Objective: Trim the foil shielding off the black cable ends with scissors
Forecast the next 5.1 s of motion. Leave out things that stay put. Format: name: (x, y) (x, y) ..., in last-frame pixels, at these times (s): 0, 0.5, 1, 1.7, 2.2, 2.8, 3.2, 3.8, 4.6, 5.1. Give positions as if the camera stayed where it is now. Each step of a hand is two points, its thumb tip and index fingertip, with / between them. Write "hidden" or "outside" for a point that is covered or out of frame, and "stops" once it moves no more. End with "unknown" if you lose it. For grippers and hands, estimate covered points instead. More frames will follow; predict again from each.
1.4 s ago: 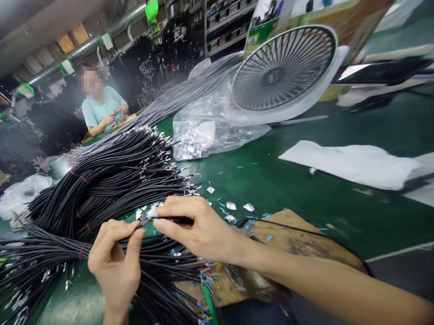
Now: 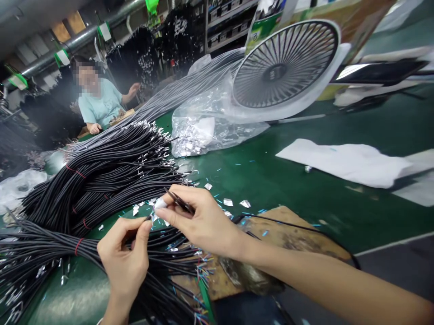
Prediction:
small dark scissors: (180, 202) (177, 208) (175, 213) (175, 208) (172, 197) (172, 214) (167, 212) (178, 209) (180, 207) (177, 213)
left hand: (146, 221)/(150, 225) (144, 222)/(149, 229) (158, 231)/(158, 241) (152, 227)/(156, 231) (152, 218)/(155, 218) (150, 219)/(152, 240) (154, 223)/(155, 230) (145, 221)/(146, 225) (150, 228)/(152, 231) (148, 227)/(152, 234)
right hand: (158, 208)/(165, 217) (158, 210)/(163, 220) (170, 215)/(169, 225) (156, 213)/(163, 216) (157, 213)/(161, 212) (156, 212)/(156, 216) (171, 204)/(167, 211) (156, 208)/(161, 218) (165, 213)/(166, 223) (166, 214)/(162, 221)

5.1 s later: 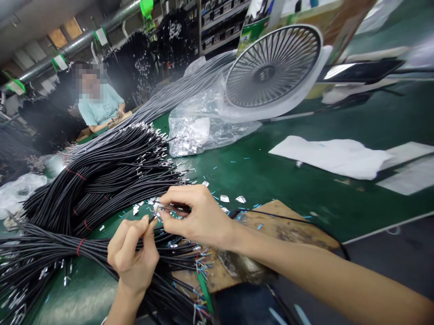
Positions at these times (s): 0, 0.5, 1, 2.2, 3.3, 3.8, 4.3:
small dark scissors: (175, 209) (165, 197) (179, 210) (177, 224) (171, 188) (166, 198) (180, 280)
black cable with foil end: (149, 222) (145, 225) (143, 223) (146, 223) (174, 252) hidden hidden
black cable with foil end: hidden hidden hidden hidden hidden (187, 268) (160, 244)
left hand: (148, 224)/(152, 231) (145, 225)/(151, 230) (145, 223)/(150, 227) (151, 222)/(150, 204) (178, 245)/(183, 250) (189, 269)/(197, 271) (162, 237)/(160, 241)
right hand: (164, 211)/(161, 217) (161, 220)/(164, 228) (156, 222)/(147, 199) (163, 210)/(142, 197) (161, 189)/(163, 195) (165, 198)/(160, 200) (180, 280)/(184, 291)

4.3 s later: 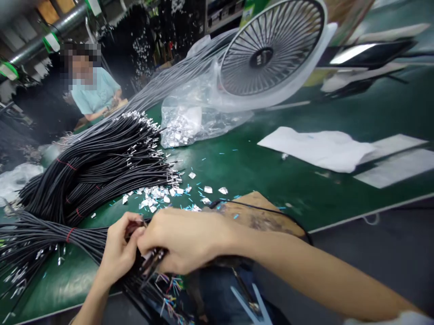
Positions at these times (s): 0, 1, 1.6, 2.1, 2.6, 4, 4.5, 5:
small dark scissors: (153, 260) (148, 194) (153, 203) stops
black cable with foil end: (140, 229) (125, 209) (126, 208) (127, 207) (134, 209) (130, 205) (134, 208) (132, 209)
left hand: (143, 224)/(141, 227) (135, 209)/(134, 209) (134, 209)/(130, 213) (132, 206)/(134, 207) (137, 207)/(138, 213) (136, 205)/(140, 205) (141, 210)/(140, 212) (136, 208)/(137, 213)
right hand: (154, 259)/(155, 268) (136, 198)/(134, 186) (136, 201)/(137, 211) (138, 199)/(139, 207) (141, 198)/(151, 214) (140, 198)/(142, 205) (140, 197)/(141, 207) (142, 202)/(142, 210)

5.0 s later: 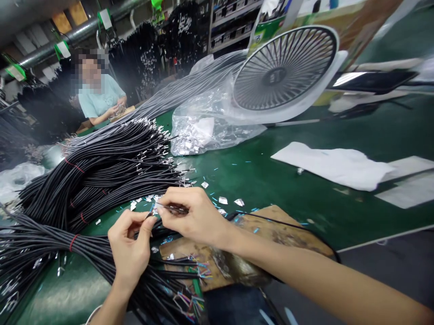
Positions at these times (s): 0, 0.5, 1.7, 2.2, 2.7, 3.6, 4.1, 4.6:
small dark scissors: (174, 209) (168, 213) (172, 215) (174, 213) (176, 215) (176, 212) (169, 197) (170, 193)
black cable with foil end: (148, 217) (146, 222) (139, 224) (139, 222) (138, 219) (145, 219) (148, 221) (147, 225)
left hand: (152, 216)/(153, 221) (150, 219)/(155, 224) (143, 223)/(142, 224) (144, 223)/(145, 216) (140, 217)/(149, 232) (148, 220)/(154, 228) (149, 215)/(157, 231) (149, 222)/(152, 228)
right hand: (161, 210)/(161, 219) (158, 212)/(162, 217) (152, 208)/(148, 224) (155, 206)/(152, 225) (155, 208)/(152, 224) (153, 213)/(163, 220) (156, 212)/(162, 214) (156, 194)/(165, 202)

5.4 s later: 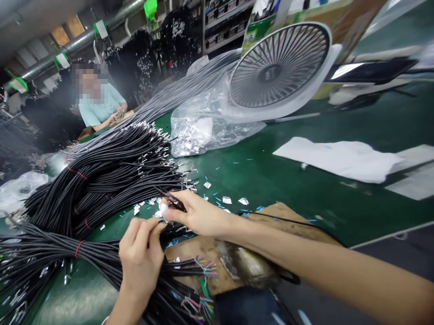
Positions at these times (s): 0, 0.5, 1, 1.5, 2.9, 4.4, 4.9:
small dark scissors: (174, 201) (178, 198) (172, 208) (175, 203) (176, 219) stops
black cable with foil end: (157, 225) (148, 227) (151, 229) (152, 223) (140, 230) (139, 225) (141, 225)
left hand: (161, 228)/(166, 230) (148, 219)/(154, 246) (158, 226)/(159, 239) (155, 220)/(157, 242) (142, 228)/(144, 238) (136, 219)/(147, 241) (140, 222)/(150, 233)
right hand: (162, 216)/(169, 218) (159, 201)/(166, 209) (159, 223)/(169, 226) (169, 195)/(173, 202) (157, 219)/(148, 226) (158, 220)/(149, 221) (157, 217)/(150, 226)

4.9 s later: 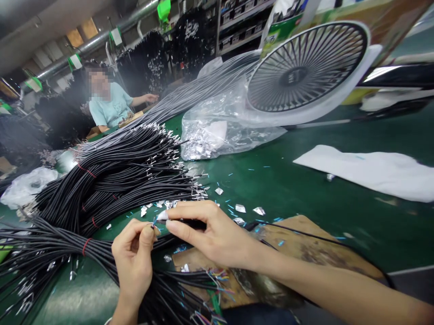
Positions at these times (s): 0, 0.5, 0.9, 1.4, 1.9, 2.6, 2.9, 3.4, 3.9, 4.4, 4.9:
small dark scissors: (190, 223) (189, 223) (190, 222) (189, 225) (188, 226) (189, 226) (189, 226) (190, 217) (183, 210) (183, 222) (190, 212)
black cable with foil end: (151, 227) (152, 230) (152, 231) (153, 233) (154, 233) (152, 231) (153, 231) (161, 234) (162, 233) (160, 228) (156, 227)
left hand: (150, 224)/(159, 236) (154, 231)/(157, 233) (154, 233)/(153, 222) (154, 233)/(157, 230) (154, 233)/(157, 228) (153, 231)/(157, 230) (150, 223)/(162, 241) (167, 232)/(169, 237) (165, 231)/(167, 233) (163, 226)/(169, 242) (156, 225)/(163, 240)
right hand: (168, 221)/(160, 229) (170, 222)/(162, 231) (170, 218)/(157, 226) (168, 221)/(155, 233) (169, 222)/(155, 232) (169, 220)/(160, 227) (169, 223)/(159, 228) (169, 221)/(176, 231) (165, 234)/(177, 233) (185, 209)/(185, 218) (168, 213)/(180, 226)

